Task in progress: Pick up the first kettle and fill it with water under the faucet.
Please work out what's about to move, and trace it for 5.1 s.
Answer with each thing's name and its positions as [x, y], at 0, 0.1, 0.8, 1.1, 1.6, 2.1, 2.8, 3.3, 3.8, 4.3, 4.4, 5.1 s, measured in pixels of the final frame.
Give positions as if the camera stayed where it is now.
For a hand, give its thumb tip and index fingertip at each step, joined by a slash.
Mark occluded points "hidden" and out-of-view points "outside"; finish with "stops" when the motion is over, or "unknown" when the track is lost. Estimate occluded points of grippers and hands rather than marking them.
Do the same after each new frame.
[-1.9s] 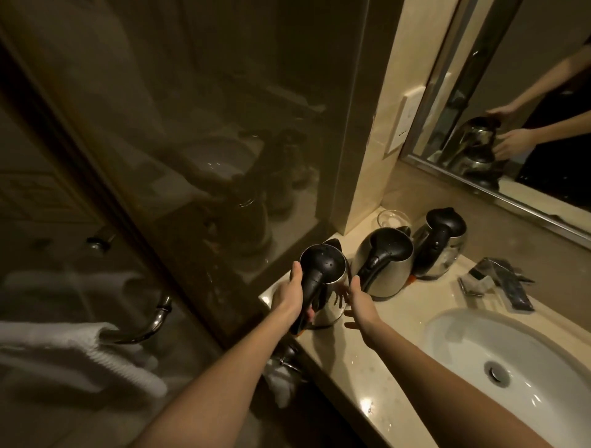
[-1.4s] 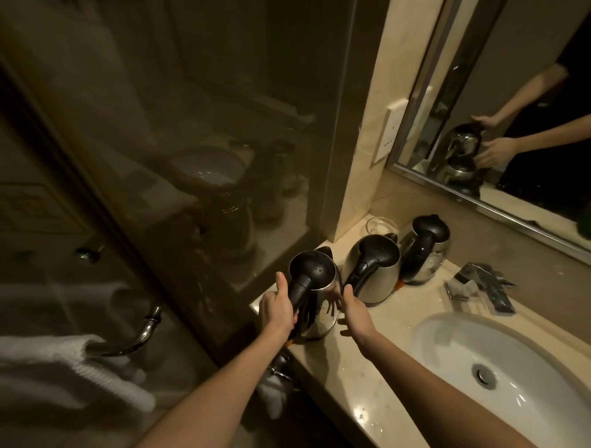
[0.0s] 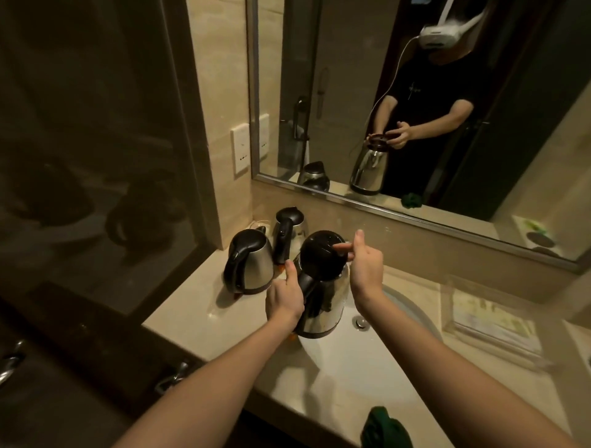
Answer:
polished steel kettle with black handle: [320, 291] [329, 282] [339, 281] [335, 284] [339, 294] [340, 281] stops
left hand: [290, 259]/[299, 294] [296, 253]/[305, 285] [304, 256]/[316, 283] [305, 261]/[313, 287] [311, 273]/[321, 292] [313, 265]/[323, 288] [314, 265]/[324, 287] [312, 266]/[321, 288] [314, 266]/[326, 288] [315, 261]/[328, 287] stops
right hand: [361, 232]/[334, 247] [377, 225]/[350, 239] [369, 246]/[350, 260] [363, 251]/[345, 267] [361, 259]/[347, 274] [354, 237]/[347, 238] [358, 237]/[350, 238] [360, 242]/[351, 243] [360, 247]/[347, 263] [359, 247]/[347, 260] stops

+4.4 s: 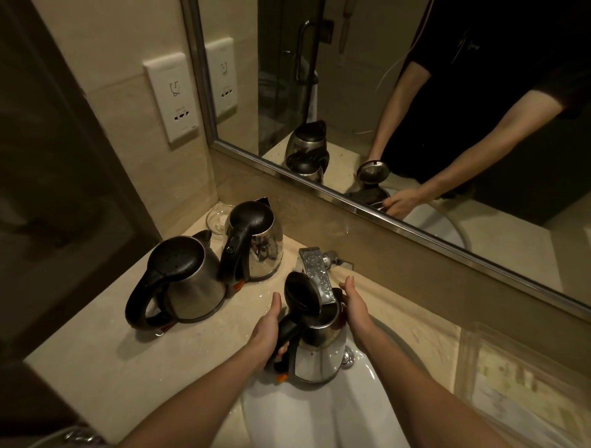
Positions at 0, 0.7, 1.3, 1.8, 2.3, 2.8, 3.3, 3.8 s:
left hand: [278, 294]/[292, 321] [276, 290]/[292, 325] [278, 292]/[291, 329] [278, 292]/[288, 326] [278, 292]/[286, 324] [279, 292]/[288, 324] [282, 292]/[295, 334] [279, 292]/[285, 324]
right hand: [349, 277]/[331, 286] [346, 276]/[330, 286] [349, 278]/[327, 293] stops

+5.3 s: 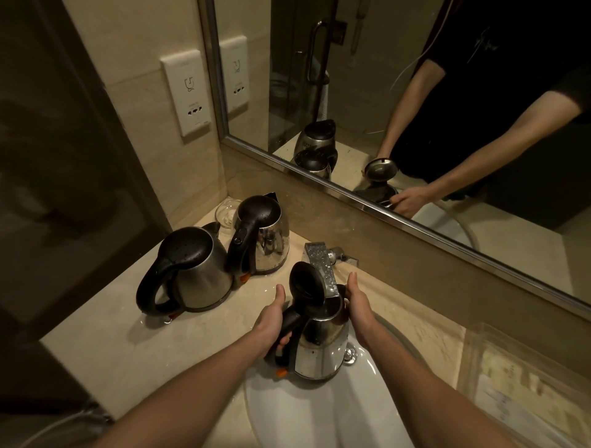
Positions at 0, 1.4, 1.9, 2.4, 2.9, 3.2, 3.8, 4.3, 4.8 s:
left hand: [281, 286]/[288, 316] [283, 287]/[296, 322] [284, 285]/[298, 326] [282, 286]/[290, 319] [284, 285]/[298, 323] [282, 285]/[293, 330] [283, 283]/[293, 323] [282, 286]/[288, 316] [283, 284]/[288, 315]

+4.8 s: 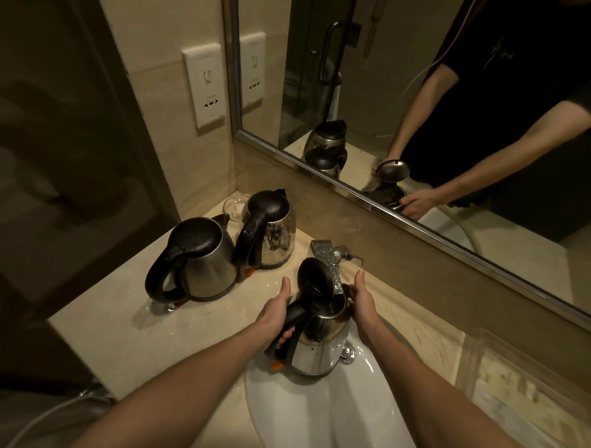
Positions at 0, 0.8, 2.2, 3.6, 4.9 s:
right hand: [361, 270]/[333, 285] [360, 271]/[337, 289] [359, 269]/[345, 283] [360, 268]/[347, 280] [360, 258]/[358, 260]

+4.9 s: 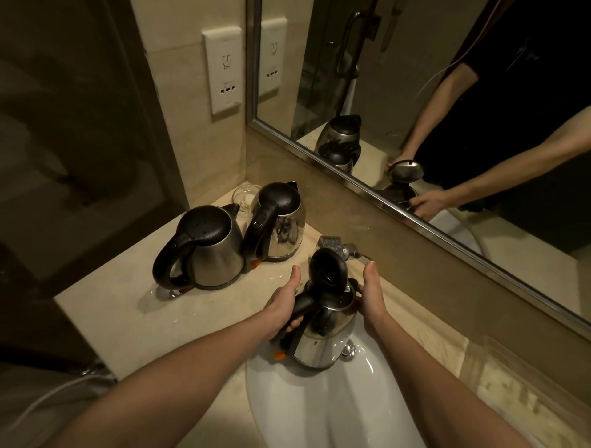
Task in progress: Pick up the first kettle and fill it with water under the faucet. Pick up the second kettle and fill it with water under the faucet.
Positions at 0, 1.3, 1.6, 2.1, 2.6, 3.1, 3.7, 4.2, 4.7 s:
polished steel kettle with black handle: [324, 322] [317, 331] [315, 341] [313, 355] [298, 363] [238, 350] [96, 338] [79, 289] [99, 288]
left hand: [299, 267]/[300, 303] [296, 272]/[300, 317] [293, 281]/[295, 326] [287, 297]/[298, 333] [273, 298]/[274, 347] [183, 304]/[197, 353] outside/[11, 363] outside/[8, 299] outside/[36, 301]
right hand: [371, 257]/[366, 260] [366, 265]/[365, 265] [362, 276]/[358, 277] [366, 292]/[360, 287] [332, 280]/[352, 251] [281, 279]/[287, 271] [100, 243]/[123, 247] [62, 196]/[93, 212] [101, 210]/[120, 220]

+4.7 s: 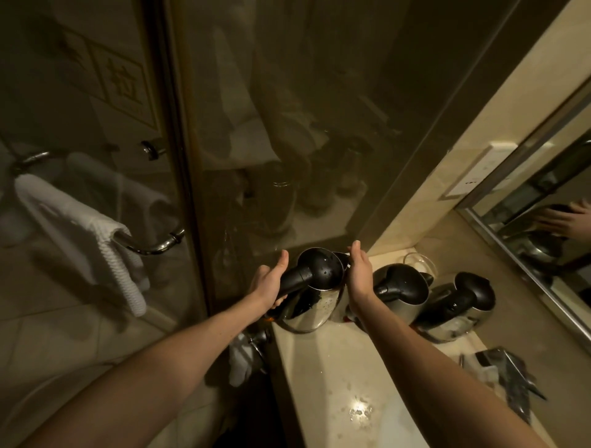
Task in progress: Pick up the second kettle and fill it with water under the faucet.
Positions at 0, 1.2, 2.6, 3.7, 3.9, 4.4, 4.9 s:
brushed steel kettle with black handle: [399, 292] [397, 297] [454, 409] outside outside [492, 445] [480, 432]
left hand: [287, 249]/[282, 280] [382, 263]/[368, 284] [456, 361]/[440, 400] [498, 428]/outside [480, 413]/outside [463, 383]/[461, 428] [459, 370]/[459, 411]
right hand: [357, 241]/[348, 248] [441, 260]/[435, 268] [564, 370]/[516, 357] outside outside/[548, 444] [570, 402]/[530, 383] [571, 399]/[534, 385]

